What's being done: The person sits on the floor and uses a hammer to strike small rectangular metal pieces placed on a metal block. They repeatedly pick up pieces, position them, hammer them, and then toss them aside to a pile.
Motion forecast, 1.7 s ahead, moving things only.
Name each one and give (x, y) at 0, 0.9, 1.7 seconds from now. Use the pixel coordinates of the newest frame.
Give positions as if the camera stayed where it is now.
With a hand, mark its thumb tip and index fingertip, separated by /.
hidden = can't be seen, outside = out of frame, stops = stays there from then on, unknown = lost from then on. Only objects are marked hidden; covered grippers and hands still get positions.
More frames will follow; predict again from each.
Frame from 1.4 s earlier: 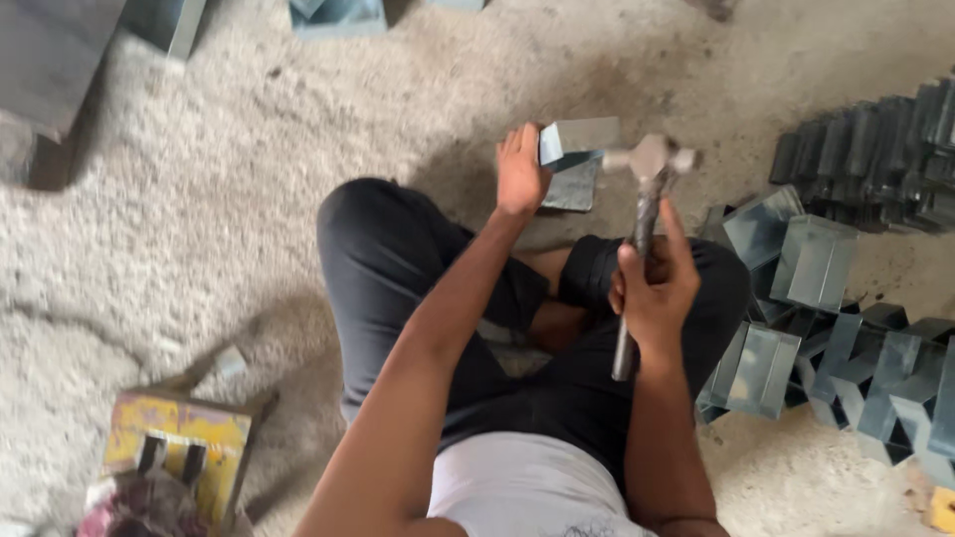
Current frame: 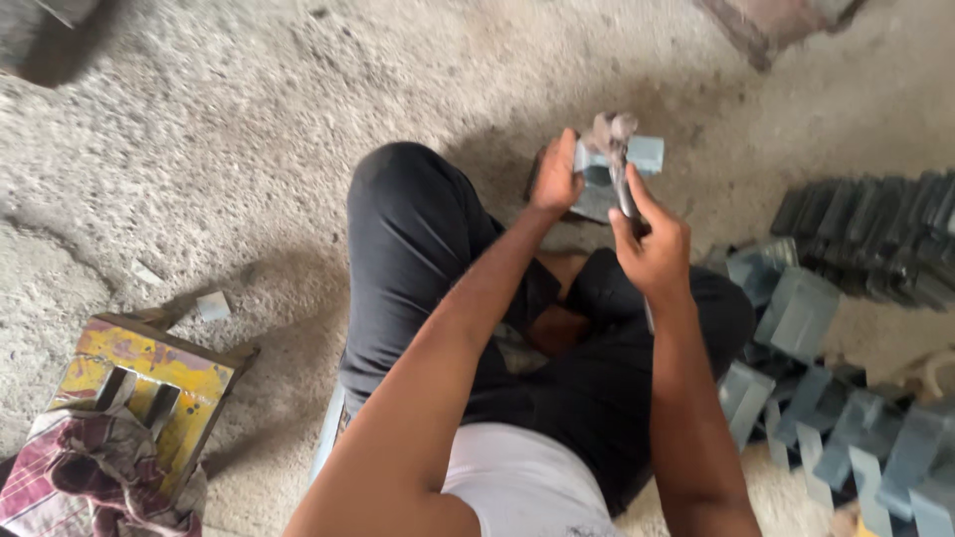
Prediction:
metal hammer: (625, 201) (645, 214) (645, 252)
rectangular sheet metal box: (615, 155) (559, 160) (553, 172)
left hand: (581, 170)/(576, 130) (582, 152)/(589, 139) (575, 223)/(571, 203)
right hand: (617, 212)/(637, 166) (631, 214)/(660, 183) (633, 247)/(663, 224)

